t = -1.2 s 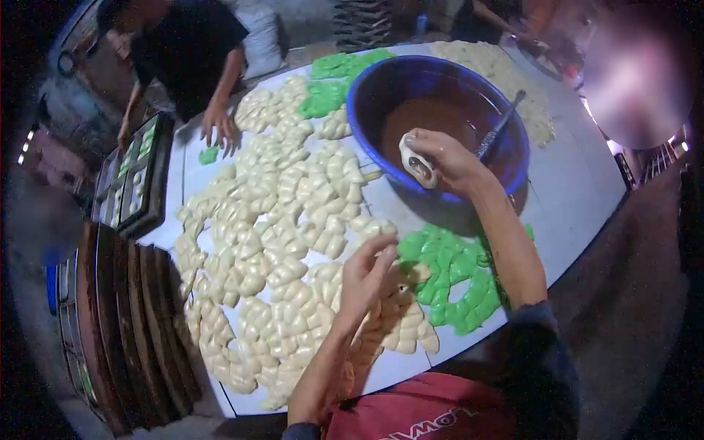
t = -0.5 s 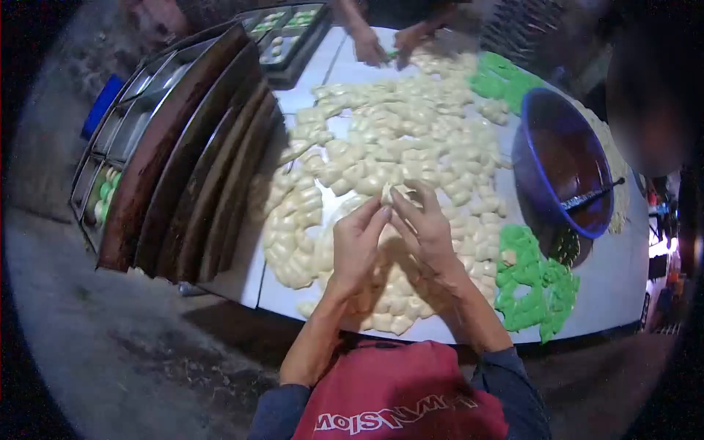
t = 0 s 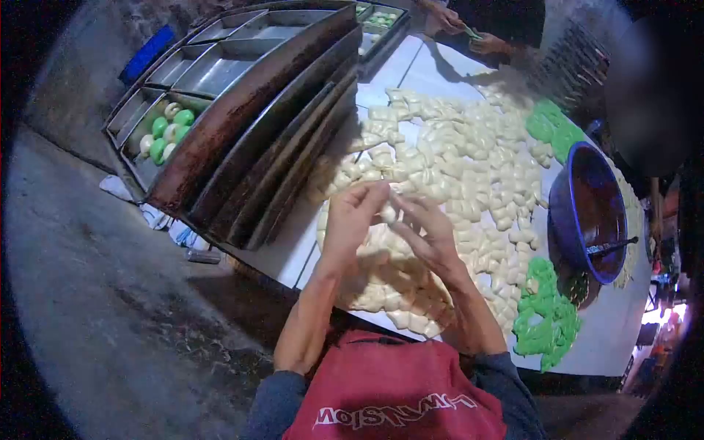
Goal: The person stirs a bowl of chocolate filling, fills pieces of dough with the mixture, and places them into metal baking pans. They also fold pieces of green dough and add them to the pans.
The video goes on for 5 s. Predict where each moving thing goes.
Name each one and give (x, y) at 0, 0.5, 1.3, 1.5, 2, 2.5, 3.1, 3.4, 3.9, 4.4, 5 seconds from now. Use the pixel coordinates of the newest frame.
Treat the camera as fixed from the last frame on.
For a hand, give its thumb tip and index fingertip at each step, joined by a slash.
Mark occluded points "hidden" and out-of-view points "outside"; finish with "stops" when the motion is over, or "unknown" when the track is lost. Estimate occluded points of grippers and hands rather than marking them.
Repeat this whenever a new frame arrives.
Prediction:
cream dough piece: (387, 211) (317, 172) (156, 94) (162, 97) (187, 125) hidden hidden hidden hidden hidden hidden
cream dough piece: (505, 336) (505, 336) (505, 336) (505, 336) (505, 336) (505, 336) (505, 336) (505, 336) (509, 347) (545, 331) (573, 305)
cream dough ball: (171, 152) (171, 152) (167, 158) (167, 159) (165, 163) (164, 167) hidden hidden hidden hidden hidden
left hand: (389, 193)/(392, 187) (371, 231)/(377, 197) (154, 131)/(160, 119) (168, 152)/(174, 146) (157, 159)/(160, 150) (153, 174)/(158, 155) (132, 149)/(124, 117) (391, 281)/(404, 250) (505, 335)/(528, 335) (538, 347)/(548, 326) (581, 321)/(584, 271)
right hand: (395, 226)/(393, 201) (370, 208)/(380, 206) (166, 88)/(174, 67) (167, 84)/(178, 73) (192, 121)/(199, 113) (193, 123)/(198, 114) (525, 199)/(524, 190) (539, 352)/(539, 351) (517, 348)/(515, 340) (550, 336)/(552, 324) (587, 299)/(586, 291)

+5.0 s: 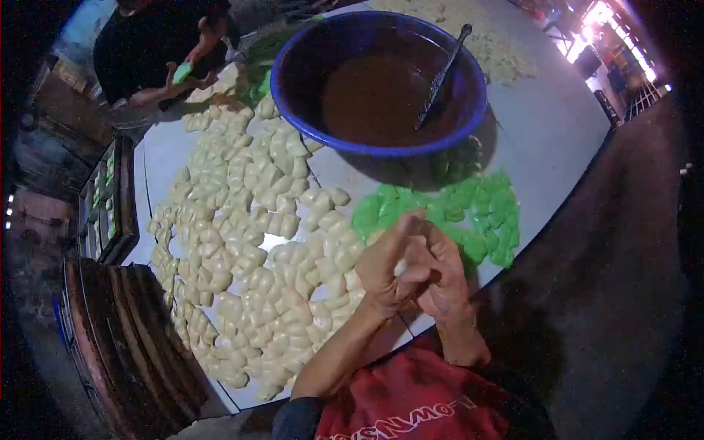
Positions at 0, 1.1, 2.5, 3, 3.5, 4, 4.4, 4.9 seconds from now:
cream dough piece: (401, 267) (351, 123) (176, 374) (133, 394) (101, 408) hidden hidden hidden
cream dough piece: hidden hidden hidden hidden hidden hidden (327, 365) (387, 316)
left hand: (432, 279)/(381, 202) (347, 220)/(353, 206) (183, 375)/(175, 364) (180, 395)/(175, 386) (143, 414)/(134, 390) (198, 406)/(186, 382) (222, 389)/(219, 366) (371, 321)/(373, 300)
right hand: (413, 242)/(406, 227) (340, 99)/(339, 107) (183, 368)/(171, 363) (168, 384)/(180, 378) (100, 404)/(96, 396) (99, 376)/(97, 367) (210, 348)/(204, 341) (397, 310)/(398, 296)

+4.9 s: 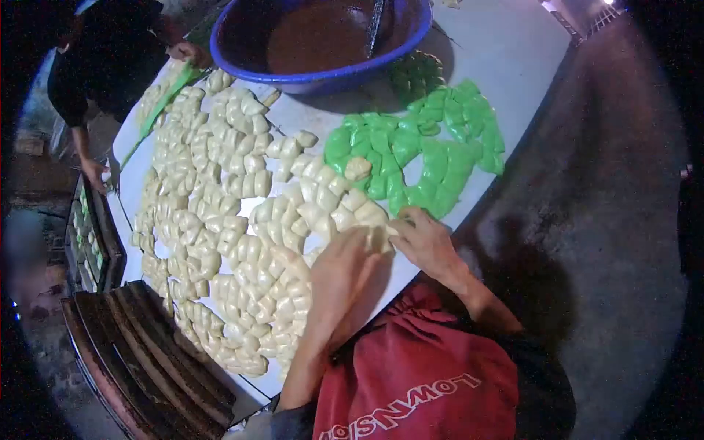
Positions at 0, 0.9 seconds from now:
cream dough piece: (384, 234) (370, 200)
left hand: (371, 256)/(366, 229) (366, 217)/(342, 187)
right hand: (396, 238)/(393, 222) (380, 202)/(379, 189)

